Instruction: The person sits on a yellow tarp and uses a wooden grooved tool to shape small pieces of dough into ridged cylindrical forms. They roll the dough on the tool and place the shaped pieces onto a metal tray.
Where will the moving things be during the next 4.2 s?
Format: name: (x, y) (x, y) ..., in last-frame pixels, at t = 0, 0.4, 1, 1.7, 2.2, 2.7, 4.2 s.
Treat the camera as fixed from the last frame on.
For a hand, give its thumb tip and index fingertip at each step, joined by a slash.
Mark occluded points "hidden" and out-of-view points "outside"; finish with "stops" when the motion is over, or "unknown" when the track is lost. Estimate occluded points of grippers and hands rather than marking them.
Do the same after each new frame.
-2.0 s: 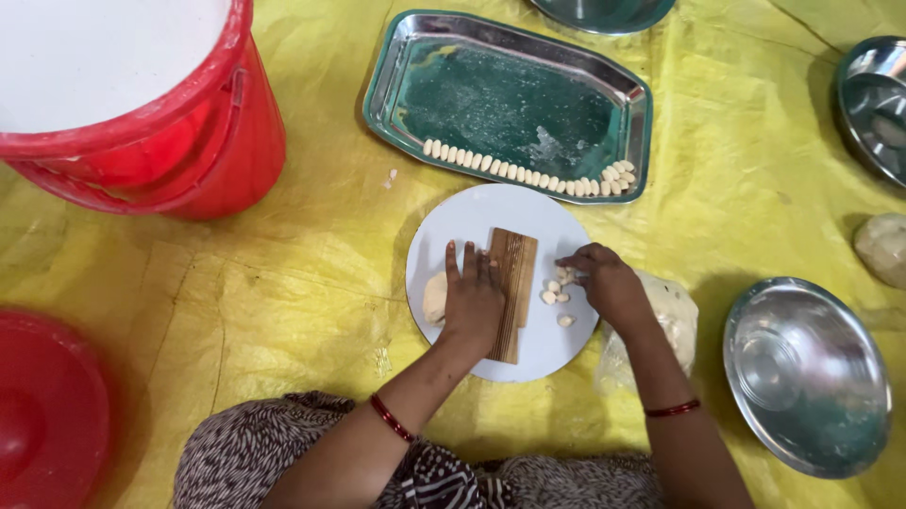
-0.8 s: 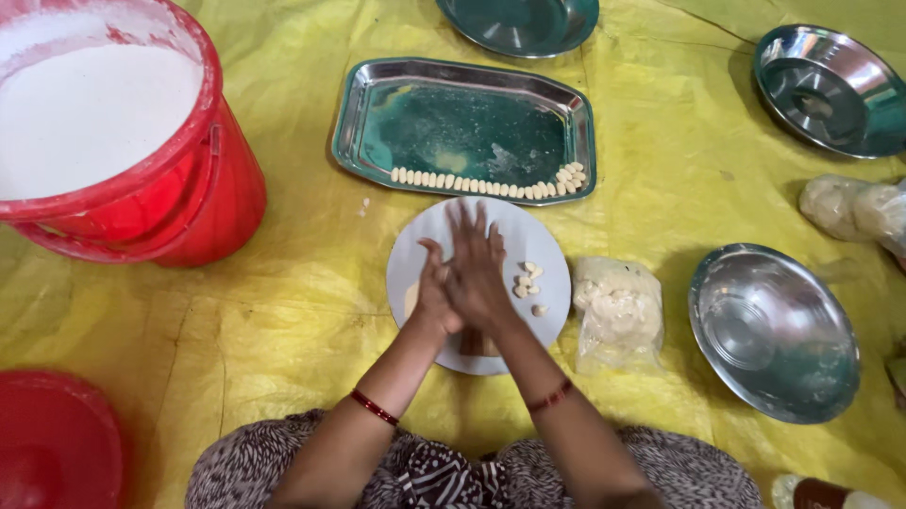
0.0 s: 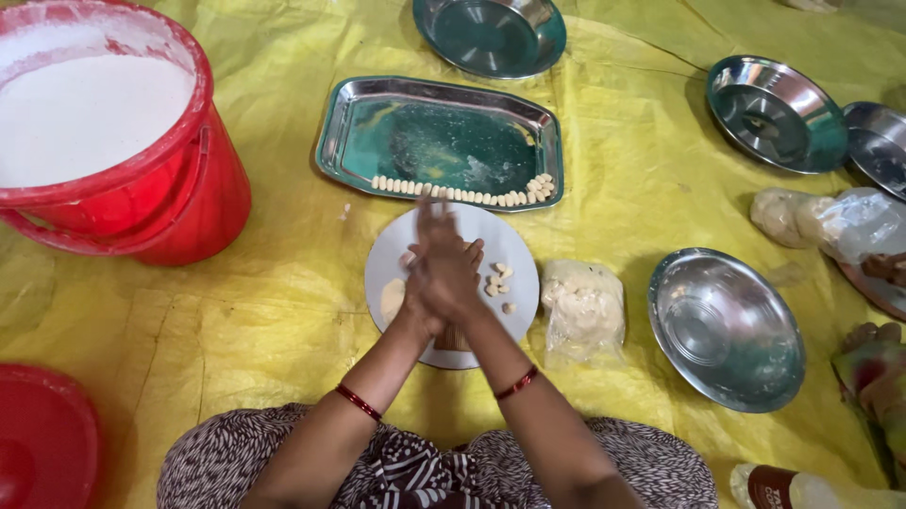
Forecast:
small dough piece: hidden hidden hidden (462, 263) (460, 260) (457, 257) (549, 178)
left hand: (410, 236)/(455, 225) (429, 210)/(450, 194) (378, 217)/(439, 228) (452, 255)/(444, 225) (442, 271)/(442, 245) (441, 273)/(448, 252) (454, 308)/(446, 280)
right hand: (397, 260)/(413, 214) (405, 246)/(423, 191) (384, 280)/(381, 241) (459, 267)/(466, 260) (474, 267)/(465, 258) (460, 249)/(469, 235) (549, 178)/(554, 171)

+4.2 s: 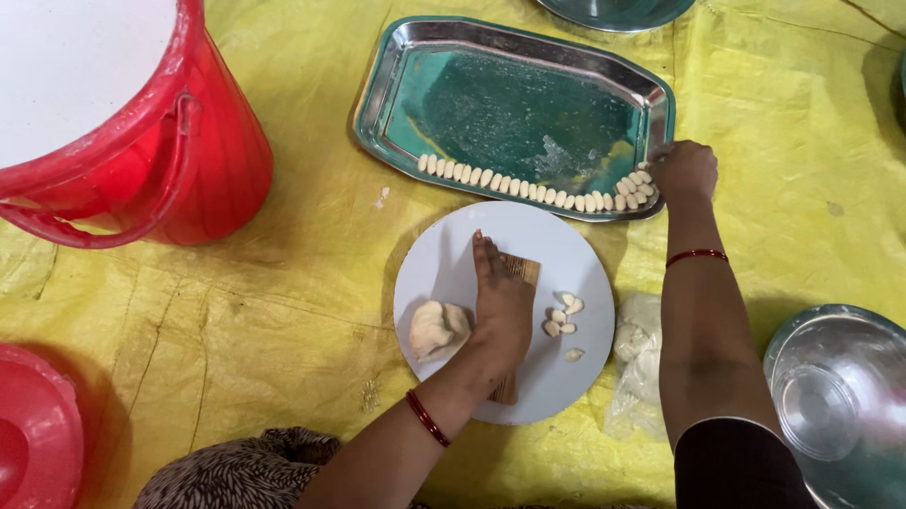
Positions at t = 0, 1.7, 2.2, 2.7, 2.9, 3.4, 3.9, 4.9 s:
left hand: (503, 322)/(498, 285) (479, 298)/(498, 241) (489, 265)/(498, 236) (496, 272)/(497, 246) (494, 273)/(494, 244) (488, 287)/(493, 254) (451, 238)/(512, 232) (467, 263)/(523, 239)

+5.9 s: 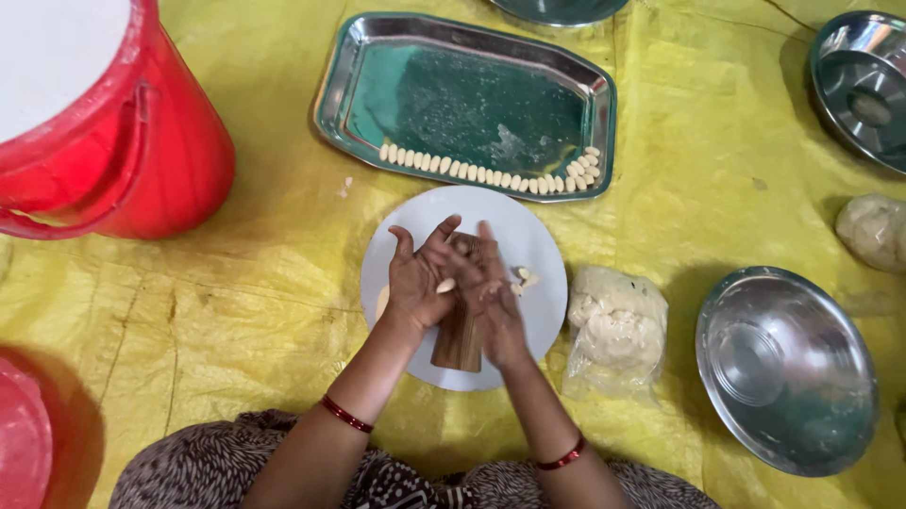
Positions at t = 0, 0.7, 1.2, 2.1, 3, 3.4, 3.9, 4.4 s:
small dough piece: (446, 284) hidden hidden (444, 290) hidden hidden (480, 247) (573, 173)
left hand: (392, 227)/(457, 228) (442, 249)/(506, 236) (443, 255)/(513, 251) (403, 222)/(474, 210) (458, 303)/(468, 224) (461, 314)/(468, 221) (462, 316)/(462, 221) (459, 324)/(461, 226)
right hand: (484, 284)/(478, 225) (454, 302)/(470, 238) (428, 324)/(441, 244) (448, 305)/(451, 283) (479, 275)/(483, 257) (488, 254)/(489, 230) (483, 252)/(488, 235) (575, 180)/(578, 173)

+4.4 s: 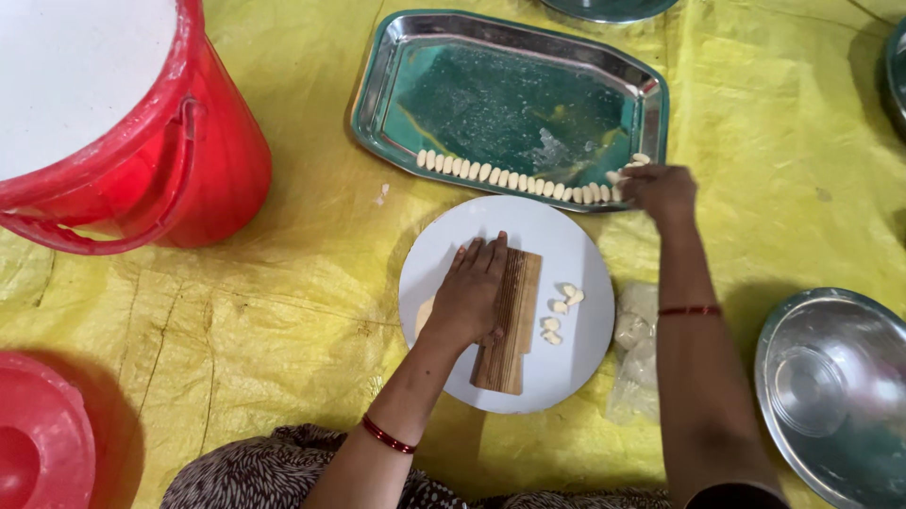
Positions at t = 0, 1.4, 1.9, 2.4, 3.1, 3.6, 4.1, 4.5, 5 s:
left hand: (495, 336)/(500, 235) (497, 338)/(501, 237) (497, 334)/(503, 238) (522, 293)/(526, 236) (512, 266)/(559, 256) (462, 277)/(505, 217) (470, 240)/(526, 228) (473, 271)/(528, 234) (494, 261)/(519, 232)
right hand: (618, 186)/(621, 177) (617, 188)/(623, 179) (635, 179)/(627, 174) (569, 309)/(584, 281) (501, 315)/(510, 273) (466, 343)/(488, 258) (467, 353)/(485, 264) (473, 344)/(492, 260) (497, 345)/(525, 244)

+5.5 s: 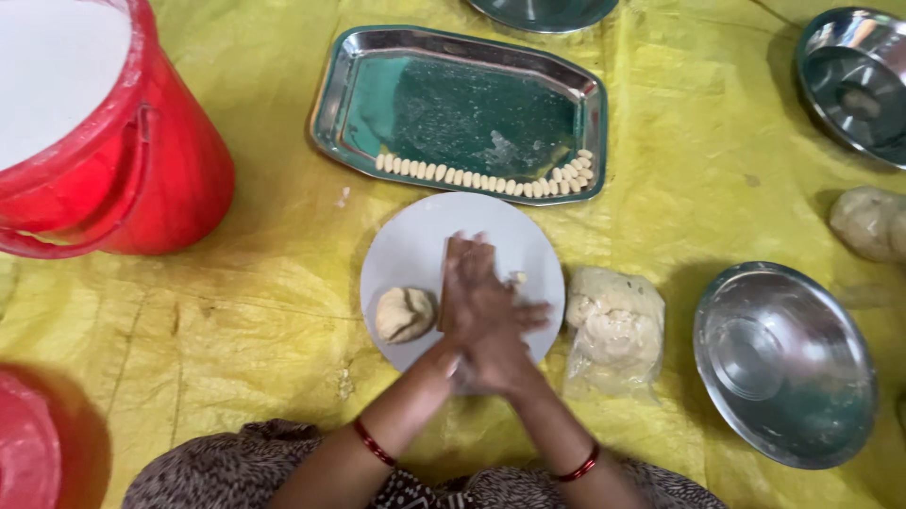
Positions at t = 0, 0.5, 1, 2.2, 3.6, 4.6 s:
small dough piece: hidden hidden hidden (506, 253) (477, 254) (565, 170)
left hand: (453, 273)/(454, 231) (435, 274)/(489, 245) (442, 291)/(495, 274) (476, 273)/(475, 228) (457, 324)/(462, 228) (458, 326)/(464, 232)
right hand: (430, 339)/(457, 255) (426, 351)/(444, 265) (470, 345)/(444, 252) (502, 265)/(502, 254) (483, 245)/(494, 219) (561, 169)/(575, 169)

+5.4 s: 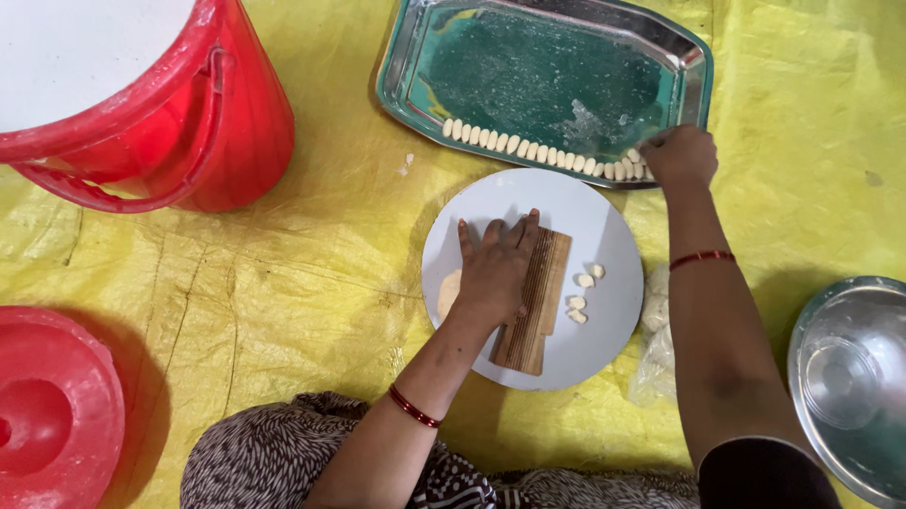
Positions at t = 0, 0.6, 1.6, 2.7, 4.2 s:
small dough piece: (596, 270) (617, 268) hidden hidden (549, 265)
left hand: (517, 315)/(532, 212) (560, 254)/(563, 210) (484, 248)/(522, 184) (497, 217)/(556, 206) (506, 197)/(542, 180)
right hand: (641, 148)/(654, 145) (606, 275)/(615, 259) (503, 297)/(539, 213) (478, 343)/(508, 241) (539, 268)/(549, 251)

